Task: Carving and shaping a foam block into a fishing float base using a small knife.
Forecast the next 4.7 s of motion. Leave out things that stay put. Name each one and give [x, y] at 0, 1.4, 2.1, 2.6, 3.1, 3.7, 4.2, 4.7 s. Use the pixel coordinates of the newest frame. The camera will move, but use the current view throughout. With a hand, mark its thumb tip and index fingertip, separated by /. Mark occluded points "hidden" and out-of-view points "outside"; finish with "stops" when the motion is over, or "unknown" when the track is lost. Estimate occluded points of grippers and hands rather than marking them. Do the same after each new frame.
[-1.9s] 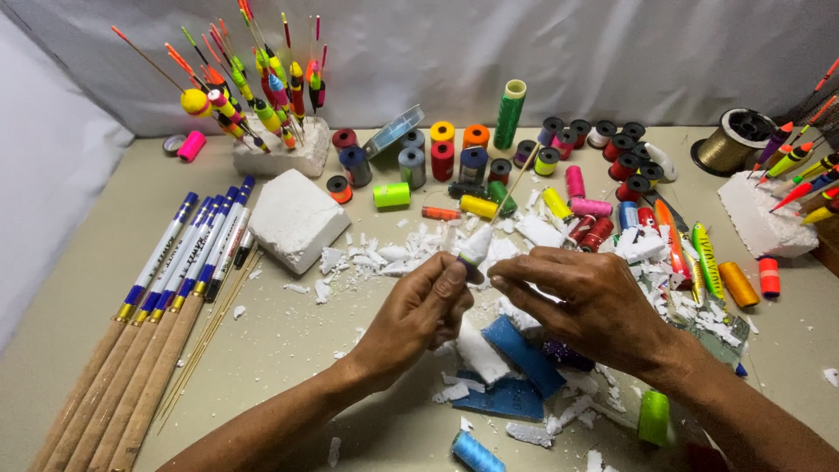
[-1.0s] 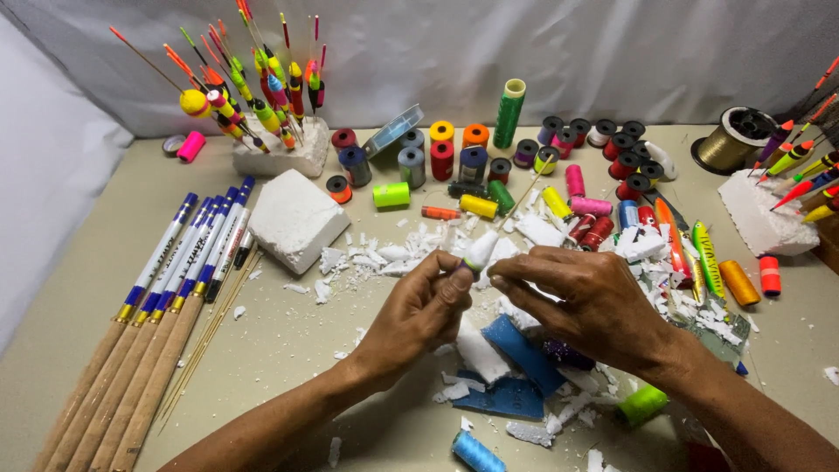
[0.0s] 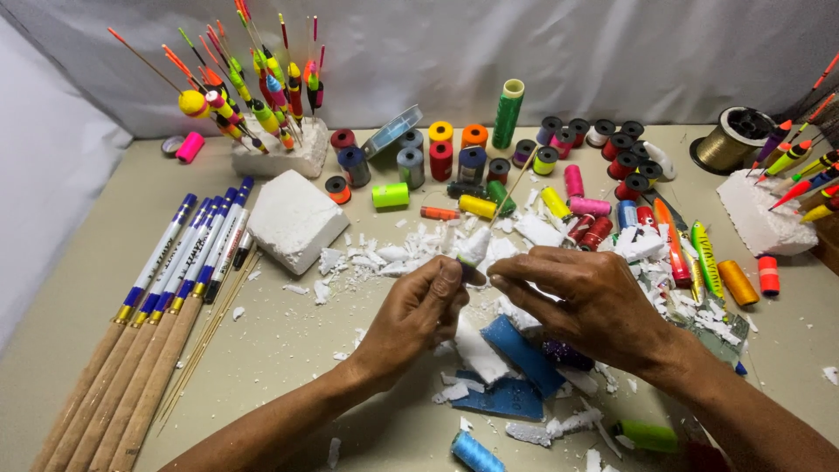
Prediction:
lime green thread spool: [646, 435] [642, 439] [638, 439] [638, 439] [631, 439] [622, 431] [618, 423] [618, 422]
left hand: [456, 268]/[482, 290] [461, 275]/[468, 291] [461, 273]/[466, 293] [455, 266]/[461, 269] [460, 273]/[465, 292] [464, 278]/[470, 281] [454, 268]/[479, 293] [466, 279]/[465, 283]

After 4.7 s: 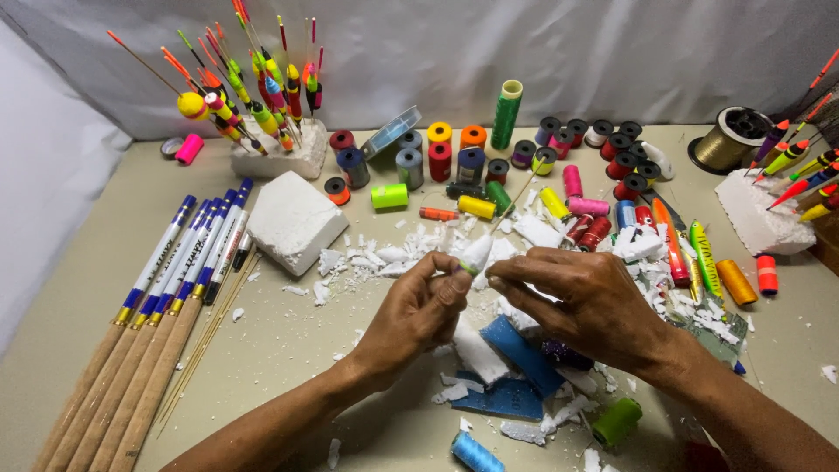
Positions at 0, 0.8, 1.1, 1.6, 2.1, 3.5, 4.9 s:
white foam fishing float on a stick: [475, 257] [472, 254] [473, 254] [468, 252] [456, 239] [463, 249] [477, 257]
lime green thread spool: [616, 421] [638, 417] [643, 417] [643, 417] [643, 417] [643, 417] [651, 407]
left hand: [465, 280]/[464, 283] [452, 267]/[482, 277] [454, 268]/[476, 289] [451, 267]/[475, 283] [449, 263]/[454, 265] [450, 266]/[459, 288] [457, 275]/[462, 294]

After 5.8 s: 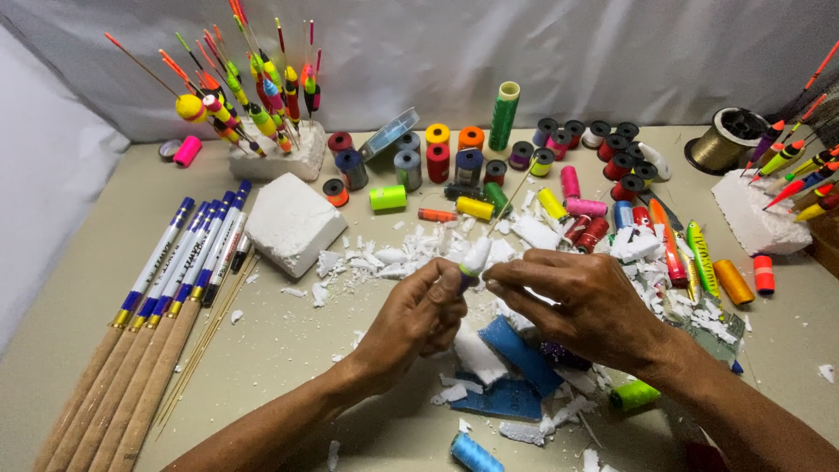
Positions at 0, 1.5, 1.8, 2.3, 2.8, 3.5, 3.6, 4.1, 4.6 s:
lime green thread spool: [636, 395] [624, 397] [625, 396] [625, 396] [625, 396] [620, 398] [614, 393] [614, 388] [607, 383]

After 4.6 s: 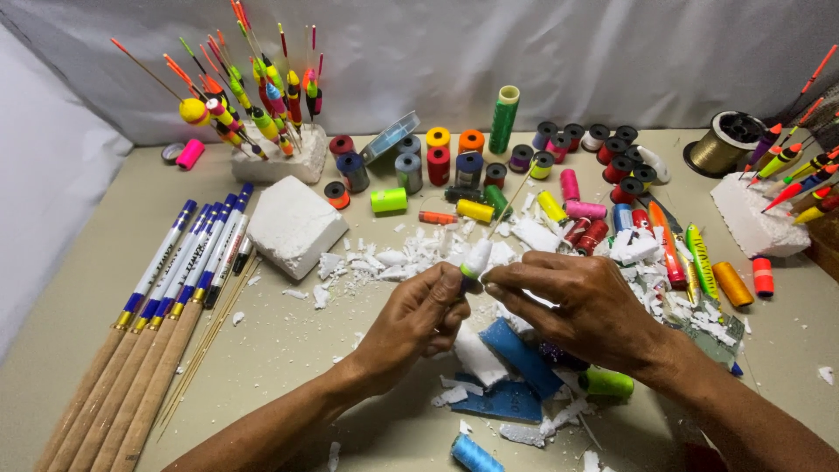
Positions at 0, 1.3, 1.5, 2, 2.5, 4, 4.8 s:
lime green thread spool: [607, 384] [636, 397] [652, 406] [652, 403] [646, 399] [629, 385] [625, 385]

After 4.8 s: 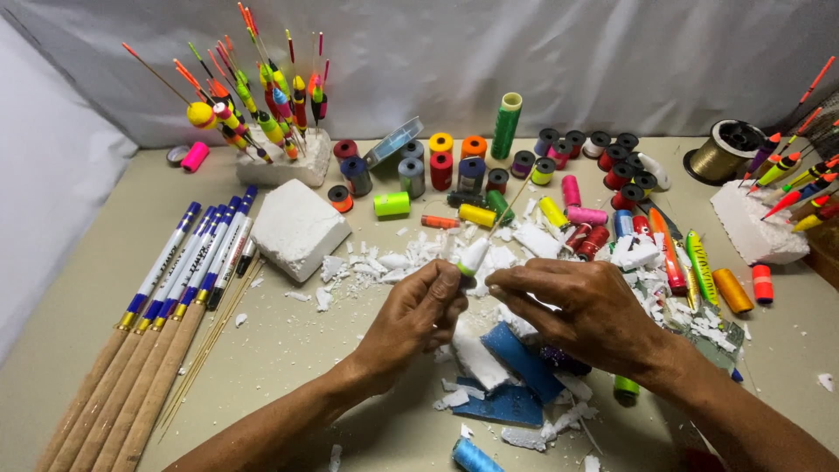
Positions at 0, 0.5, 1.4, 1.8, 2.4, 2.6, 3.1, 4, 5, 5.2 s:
lime green thread spool: [627, 389] [618, 385] hidden hidden [620, 390] [618, 398] [612, 400] [601, 397] [593, 390] [588, 387]
left hand: [456, 274]/[470, 291] [461, 282]/[466, 295] [465, 285]/[470, 288] [462, 279]/[466, 297] [460, 284]/[465, 290] [452, 273]/[483, 306] [462, 282]/[469, 297] [464, 285]/[472, 296] [464, 284]/[468, 295] [454, 277]/[483, 305]

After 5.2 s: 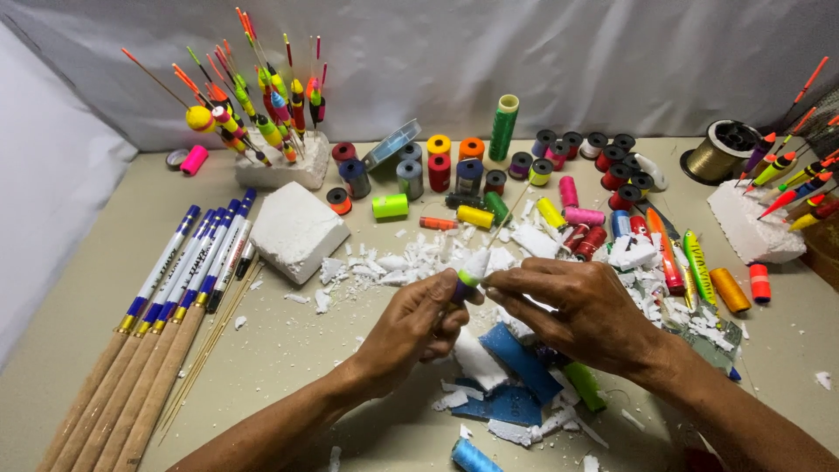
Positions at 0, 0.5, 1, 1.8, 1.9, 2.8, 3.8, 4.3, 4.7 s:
lime green thread spool: [585, 387] [585, 378] [572, 370] [583, 379] [593, 386] [638, 401] [623, 387] [624, 386] [622, 392]
left hand: [452, 278]/[480, 306] [454, 278]/[477, 305] [461, 286]/[470, 295] [454, 279]/[476, 306] [452, 277]/[476, 309] [455, 280]/[480, 301] [462, 287]/[467, 294] [453, 282]/[475, 305] [454, 280]/[479, 303]

